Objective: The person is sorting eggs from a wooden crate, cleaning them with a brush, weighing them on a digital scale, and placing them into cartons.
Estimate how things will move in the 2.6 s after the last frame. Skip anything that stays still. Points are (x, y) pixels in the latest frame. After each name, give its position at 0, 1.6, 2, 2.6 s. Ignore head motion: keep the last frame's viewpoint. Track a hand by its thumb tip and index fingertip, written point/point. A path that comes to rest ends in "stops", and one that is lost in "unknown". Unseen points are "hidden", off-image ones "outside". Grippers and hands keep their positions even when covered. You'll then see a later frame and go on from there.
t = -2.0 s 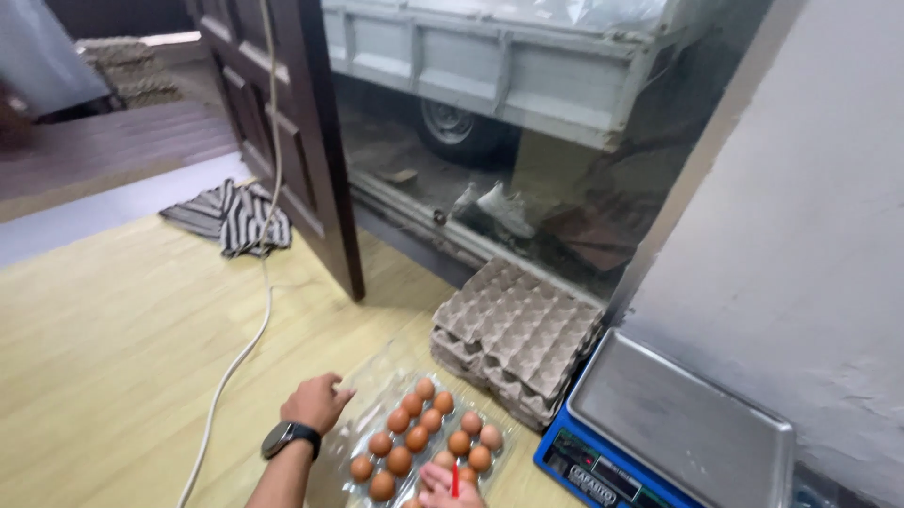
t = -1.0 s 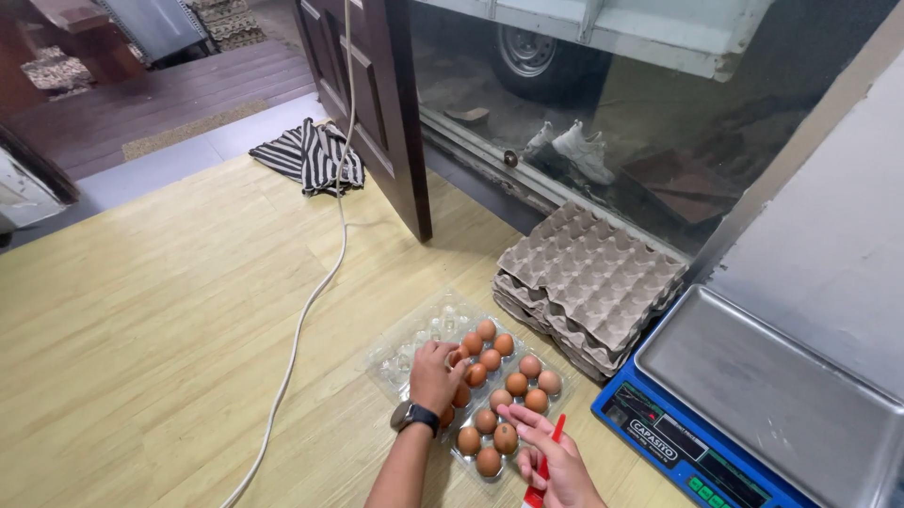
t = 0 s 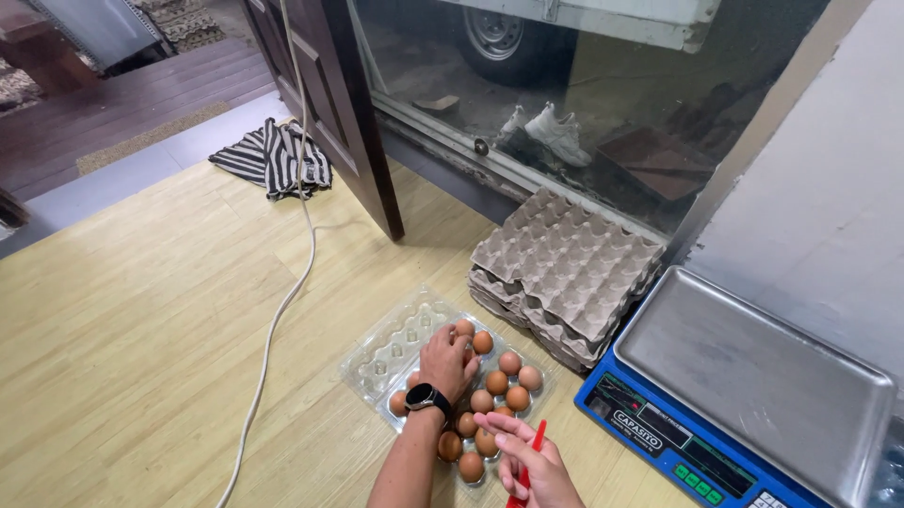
red brush with white bristles: (531, 459) (608, 496) outside outside
left hand: (477, 359)/(466, 348) (449, 396)/(428, 384) (572, 374)/(542, 327) outside/(841, 507)
right hand: (498, 433)/(484, 419) (625, 448)/(571, 441) outside outside

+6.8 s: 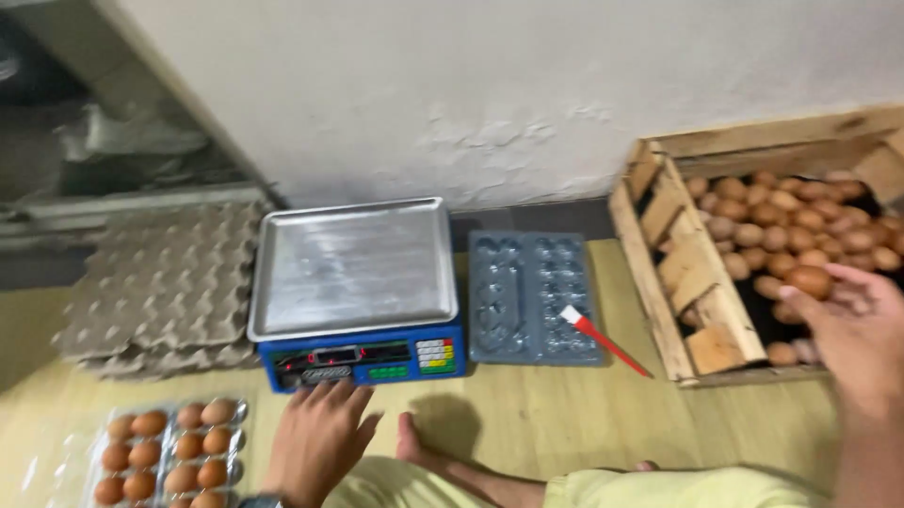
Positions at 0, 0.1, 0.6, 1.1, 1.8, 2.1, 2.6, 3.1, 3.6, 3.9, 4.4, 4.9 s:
dark brown egg: (808, 281) (767, 265) (440, 299) (432, 298) (425, 305) (421, 301) (416, 308) (414, 308) (417, 308) (428, 301) stops
speckled light brown egg: hidden hidden hidden hidden hidden hidden hidden hidden (802, 277) (705, 245) (431, 264) (430, 274)
left hand: (379, 419)/(366, 399) (395, 357)/(378, 346) (418, 343)/(392, 311) (426, 342)/(404, 311) (437, 339)/(407, 303) (434, 308)/(404, 292) (432, 314)/(406, 297) (433, 316)/(405, 298) (437, 318)/(404, 298) (438, 332)/(407, 296) (437, 347)/(402, 309) (439, 347)/(404, 311)
right hand: (779, 290)/(817, 269) (742, 281)/(780, 253) (427, 317)/(426, 286) (419, 314)/(413, 289) (727, 275)/(733, 275) (799, 314)/(806, 306) (737, 315)/(736, 297) (737, 299)/(746, 300) (816, 277)/(828, 262) (705, 262)/(723, 232) (413, 278)/(413, 253) (410, 281)/(407, 265)

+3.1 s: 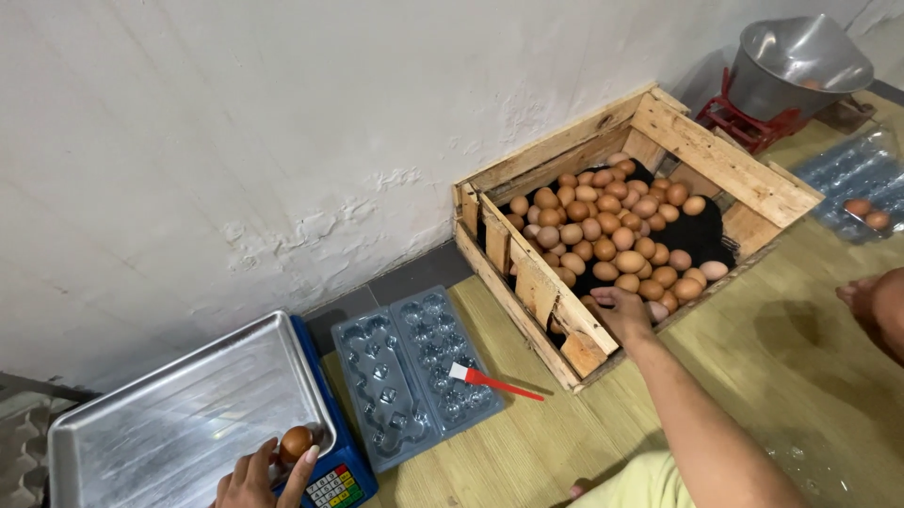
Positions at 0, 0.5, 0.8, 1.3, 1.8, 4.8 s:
speckled light brown egg: hidden (617, 264) (528, 277) (274, 407) (283, 412) (290, 420)
left hand: (315, 450)/(277, 442) (319, 451)/(275, 444) (323, 472)/(273, 447) (328, 489)/(270, 466) (331, 487)/(275, 466) unknown
right hand: (584, 298)/(592, 293) (623, 268)/(628, 248) (534, 298)/(537, 264) (262, 435)/(253, 405) (266, 432)/(258, 413) (566, 293)/(568, 267)

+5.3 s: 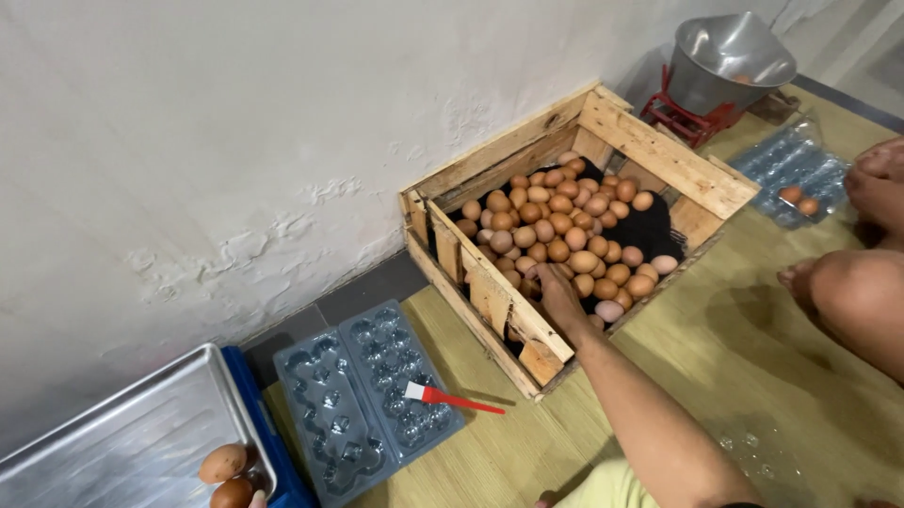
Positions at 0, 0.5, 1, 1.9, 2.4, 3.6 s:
brown egg: hidden (547, 291) (498, 282) (217, 434) (200, 436) (200, 436)
right hand: (522, 301)/(527, 274) (541, 303)/(535, 276) (477, 312)/(489, 277) (188, 464)/(172, 465) (191, 466)/(164, 447) (573, 489)/(564, 480)

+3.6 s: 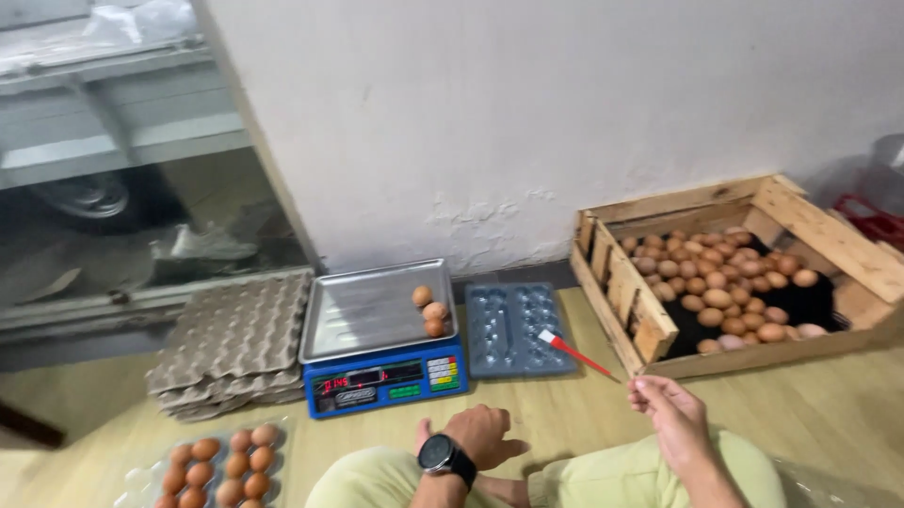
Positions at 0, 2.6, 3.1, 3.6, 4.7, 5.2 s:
right hand: (640, 383)/(636, 381) (425, 280)/(424, 262) (424, 281)/(427, 264) (424, 277)/(427, 261) (690, 288)/(690, 275) (669, 292)/(666, 276)

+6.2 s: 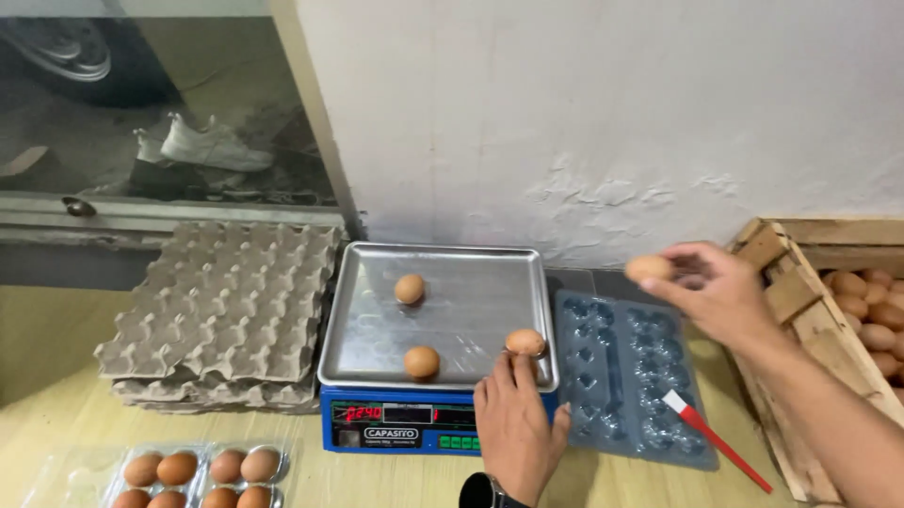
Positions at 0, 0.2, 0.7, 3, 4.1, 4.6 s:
light brown egg: (648, 270) (510, 279) (496, 291) (508, 313) hidden hidden
pale pinkish egg: hidden hidden hidden outside (470, 298) (456, 302)
left hand: (568, 408)/(524, 357) (565, 408)/(517, 355) (568, 404)/(510, 347) (551, 401)/(514, 352) (569, 400)/(516, 350) (570, 400)/(509, 347)
right hand: (650, 290)/(664, 258) (512, 291)/(519, 269) (500, 303)/(503, 279) (888, 332)/outside (473, 314)/(471, 287) (457, 319)/(458, 293)

